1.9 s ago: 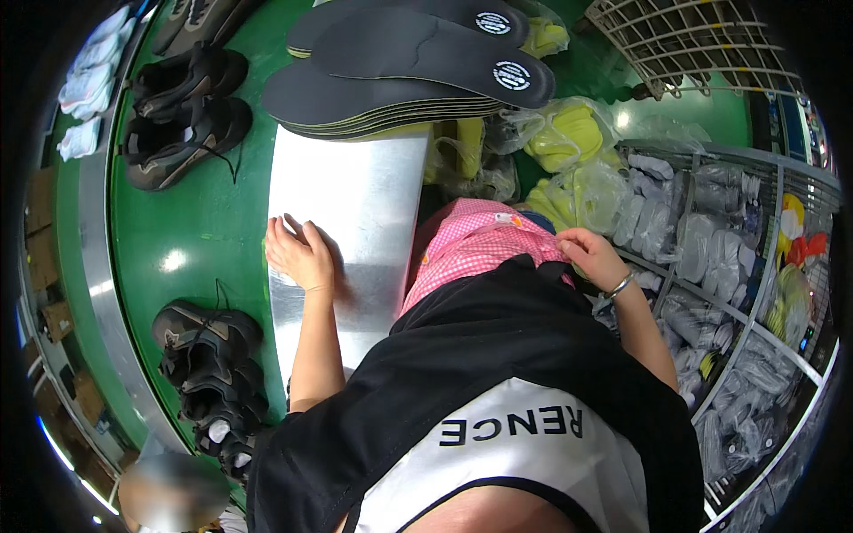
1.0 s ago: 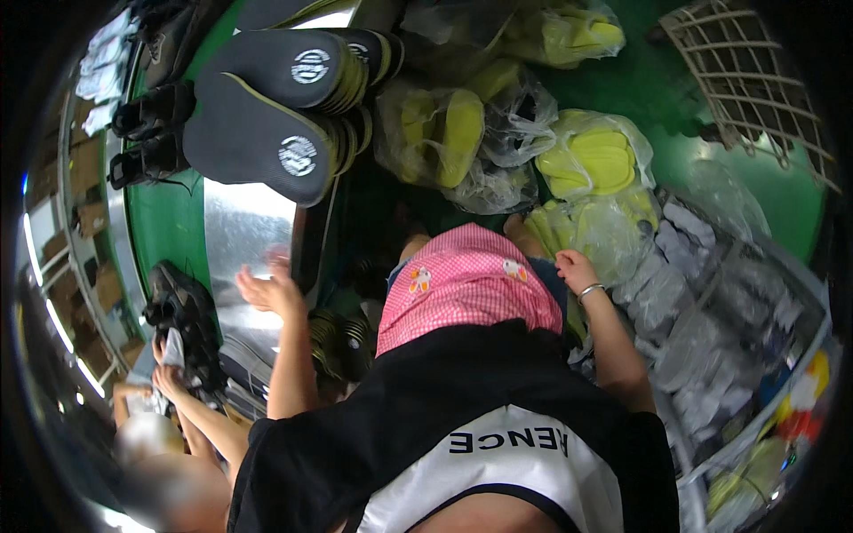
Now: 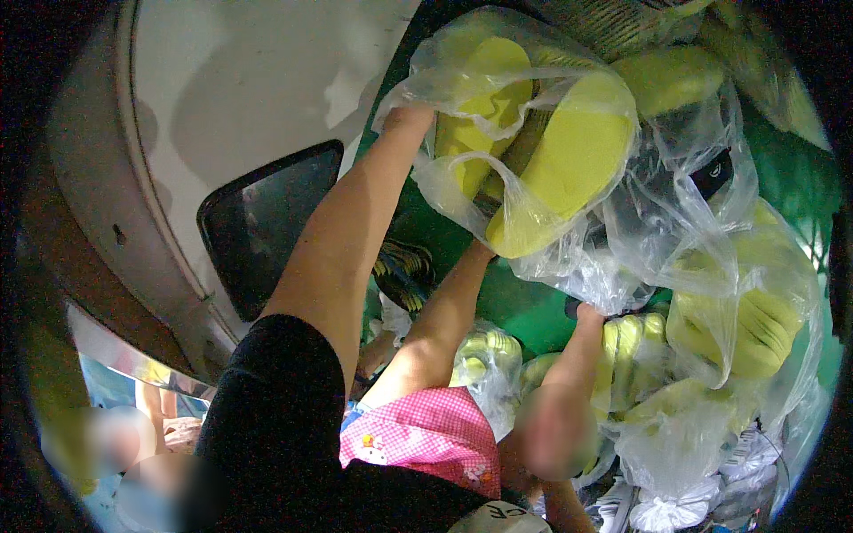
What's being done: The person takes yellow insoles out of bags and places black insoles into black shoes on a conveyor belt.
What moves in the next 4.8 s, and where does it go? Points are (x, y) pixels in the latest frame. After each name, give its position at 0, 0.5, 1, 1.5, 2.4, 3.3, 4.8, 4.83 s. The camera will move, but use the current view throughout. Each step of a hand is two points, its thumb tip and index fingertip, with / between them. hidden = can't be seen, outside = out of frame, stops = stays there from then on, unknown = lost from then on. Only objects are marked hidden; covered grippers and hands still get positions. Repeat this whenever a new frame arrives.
clear plastic bag of insoles: (513, 131) (507, 135) (511, 145) (526, 142) (442, 191) stops
thick stack of black and yellow insoles: (482, 113) (482, 113) (482, 113) hidden hidden (515, 118) outside outside
thin stack of black and yellow insoles: hidden hidden hidden (487, 160) (505, 148) (534, 251) (740, 446) (739, 464)
left hand: (426, 93)/(418, 90) (442, 66)/(439, 68) (416, 106)/(422, 102) (439, 90)/(435, 90) (489, 109)/(477, 97) (457, 137)/(434, 101) outside outside
right hand: (542, 415)/(552, 406) (525, 428)/(543, 410) (477, 319)/(473, 282) (486, 142)/(490, 121) (525, 185)/(525, 145) (587, 316)/(590, 282) (700, 512)/(705, 498) (700, 522)/(706, 508)

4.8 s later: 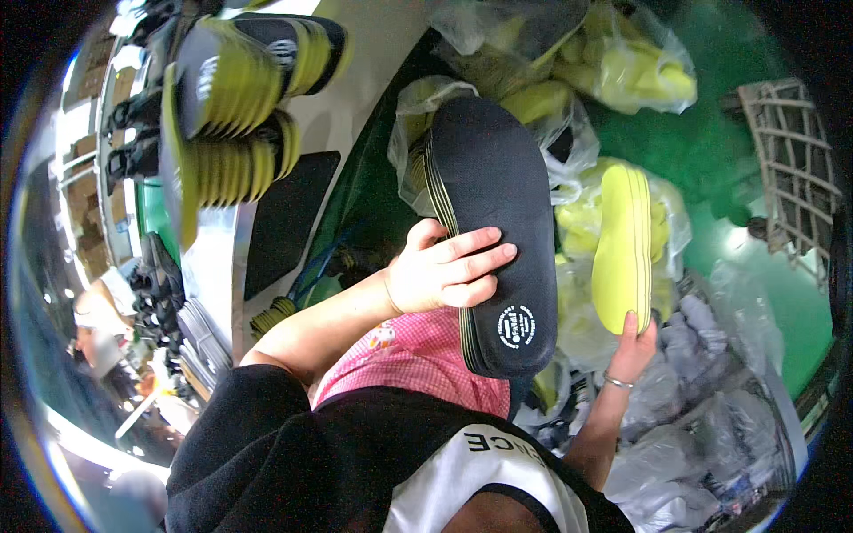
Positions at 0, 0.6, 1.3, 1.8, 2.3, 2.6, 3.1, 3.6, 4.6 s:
thick stack of black and yellow insoles: (493, 237) (143, 226) (186, 115) (182, 91) stops
thin stack of black and yellow insoles: (622, 249) (615, 353) (240, 464) (121, 452) (159, 232) (181, 209) (162, 213) stops
black and brown shoe: (133, 159) (133, 159) (133, 159) (133, 159) (133, 159) (133, 159) (144, 173) (140, 196) (145, 193)
left hand: (473, 278)/(484, 281) (154, 393)/(142, 448) (141, 199)/(125, 173) (143, 408)/(160, 340) (180, 206)/(200, 191) (186, 197)/(192, 195) (143, 167)/(163, 178) (162, 197)/(166, 199) (131, 184)/(137, 177)
right hand: (632, 311)/(633, 308) (651, 354)/(667, 339) outside (83, 433)/(64, 420) (191, 235)/(185, 176) (222, 197)/(207, 148) (213, 222)/(204, 171) (148, 189)/(139, 161) (129, 183)/(138, 176)

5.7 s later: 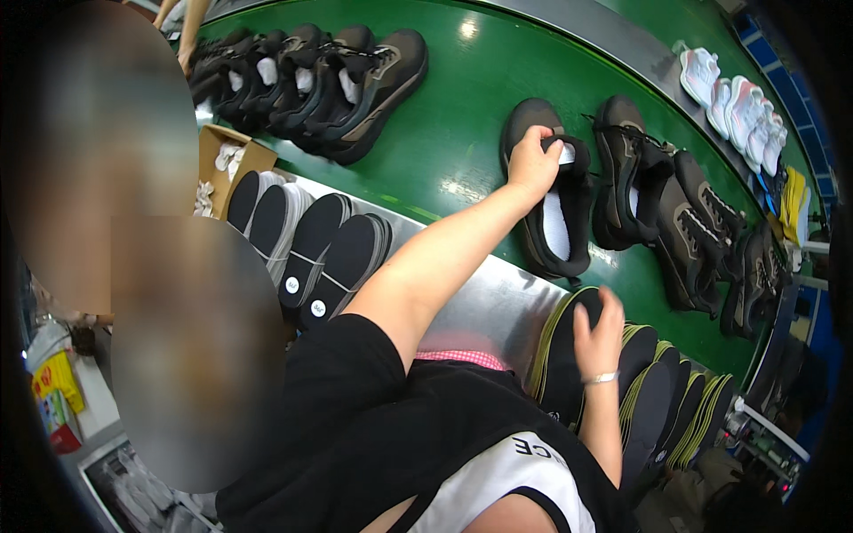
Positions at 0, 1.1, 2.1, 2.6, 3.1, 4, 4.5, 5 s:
black and brown shoe: (548, 189) (533, 181) (529, 182) (525, 180) (526, 180) (446, 119) (435, 114) (435, 114)
black and brown shoe: (626, 173) (626, 173) (626, 173) (626, 173) (626, 173) (626, 173) (586, 150) (566, 181)
black insole with yellow underside: (565, 354) (588, 253) (549, 205) (538, 196) (508, 170) (446, 126) stops
black insole with yellow underside: hidden hidden hidden hidden hidden (667, 422) (648, 416) (640, 332)
left hand: (560, 143)/(547, 134) (551, 138)/(542, 126) (545, 138)/(532, 129) (541, 141)/(530, 130) (539, 139)/(528, 130) (441, 60)/(429, 42) (579, 207)/(593, 181) (581, 194)/(580, 155)
right hand: (580, 309)/(605, 287) (608, 320)/(619, 320) (549, 232)/(560, 233) (536, 217)/(538, 214) (538, 231)/(535, 223) (619, 366)/(638, 350) (626, 436)/(658, 432) (655, 345)/(640, 345)

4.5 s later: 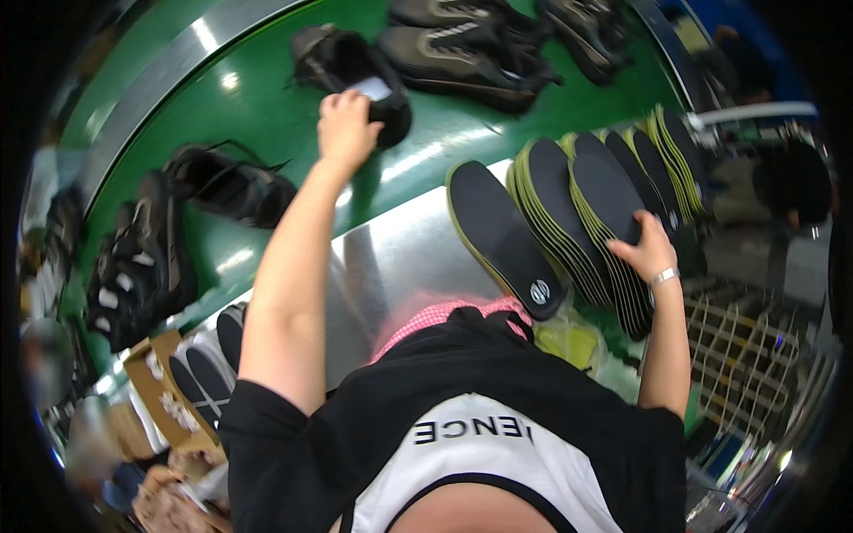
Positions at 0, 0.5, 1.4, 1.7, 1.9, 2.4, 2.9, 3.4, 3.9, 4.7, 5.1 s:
black and brown shoe: (353, 83) (334, 125) (339, 136) (339, 137) (333, 141) (329, 146) (334, 144) (327, 146) (317, 141) (213, 166) (213, 166)
black and brown shoe: (464, 67) (464, 67) (464, 67) (464, 67) (464, 67) (464, 67) (464, 67) (464, 67) (464, 67) (416, 85) (380, 111)
black and brown shoe: (467, 16) (467, 16) (467, 16) (467, 16) (467, 16) (467, 16) (467, 16) (467, 16) (467, 16) (436, 29) (435, 51)
black insole with yellow underside: (616, 213) (499, 166) (357, 150) (356, 147) (344, 143) (347, 145) (372, 166) (338, 143) (330, 146) (218, 180) (218, 180)
left hand: (380, 128)/(368, 100) (356, 123)/(322, 100) (326, 95)/(327, 102) (325, 96)/(324, 99) (322, 97)/(321, 100) (318, 104)/(312, 105) (314, 109)/(308, 110) (309, 105)/(301, 105) (300, 111)/(295, 106) (401, 122)/(358, 110) (386, 134)/(365, 114)
right hand: (616, 246)/(641, 215) (534, 161)/(527, 173) (399, 178)/(395, 143) (418, 168)/(440, 155) (393, 158)/(407, 153) (376, 158)/(381, 155) (381, 179)/(379, 168) (380, 171)/(385, 165) (372, 188)/(362, 167) (471, 78)/(475, 56) (418, 117)/(431, 86)

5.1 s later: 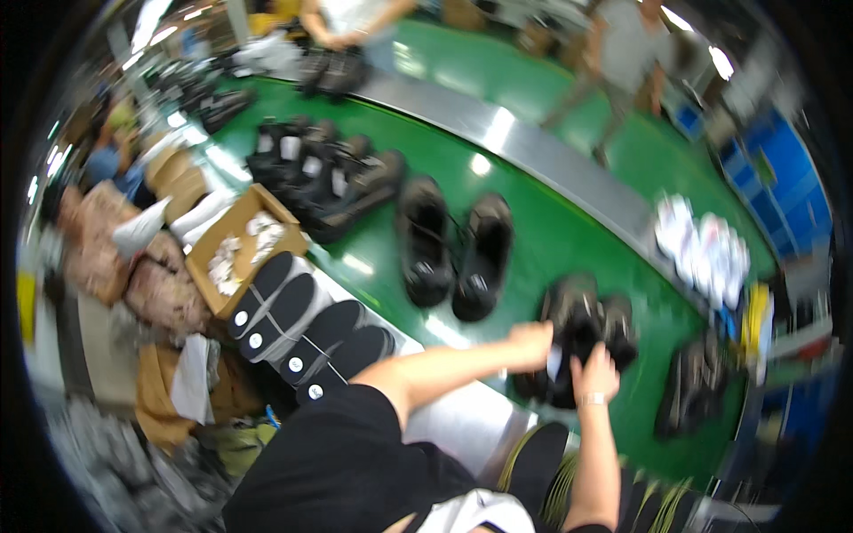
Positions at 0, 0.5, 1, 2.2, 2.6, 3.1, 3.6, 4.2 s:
black and brown shoe: (560, 340) (551, 329) (537, 332) (530, 337) (530, 335) (511, 325) (506, 322) (504, 322)
black and brown shoe: (614, 336) (581, 339) stops
black insole with yellow underside: hidden hidden hidden (532, 460) (537, 452) (549, 365) (516, 349) (515, 327)
left hand: (546, 353)/(548, 329) (577, 329)/(583, 282) (564, 299)/(557, 292) (545, 340)/(556, 324) (559, 306)/(561, 269) (532, 291)/(528, 288) (525, 290)/(520, 286) (524, 292)/(518, 286)
right hand: (569, 362)/(592, 353) (638, 330)/(642, 331) (558, 314)/(568, 309) (504, 488)/(529, 488) (507, 483)/(529, 487) (550, 402)/(556, 401) (502, 378)/(534, 365) (506, 349)/(509, 348)

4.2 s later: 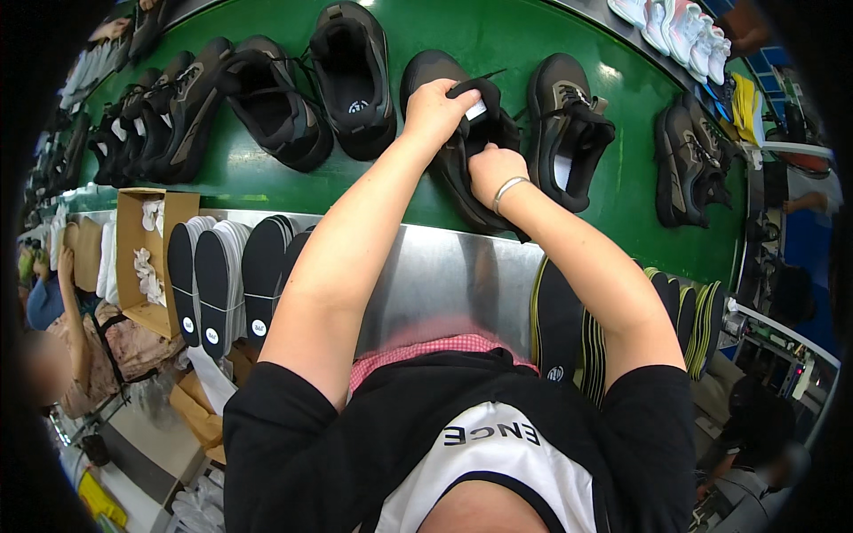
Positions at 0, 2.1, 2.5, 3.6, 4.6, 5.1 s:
black and brown shoe: (462, 144) (416, 70) stops
black and brown shoe: (569, 132) (543, 135) (511, 148) (502, 147) (486, 140) (496, 141)
black insole with yellow underside: (480, 147) (427, 104) (427, 104) (427, 104) (427, 104) hidden
black insole with yellow underside: hidden (655, 356) (614, 242) (517, 157) (479, 152) hidden
left hand: (475, 97)/(464, 92) (564, 119)/(580, 93) (523, 99)/(516, 96) (518, 101)/(508, 93) (490, 94)/(483, 86) (473, 119)/(483, 91)
right hand: (479, 176)/(482, 172) (641, 369)/(669, 363) (584, 210)/(576, 214) (521, 180)/(525, 178) (482, 198)/(481, 192) (471, 204)/(473, 192)

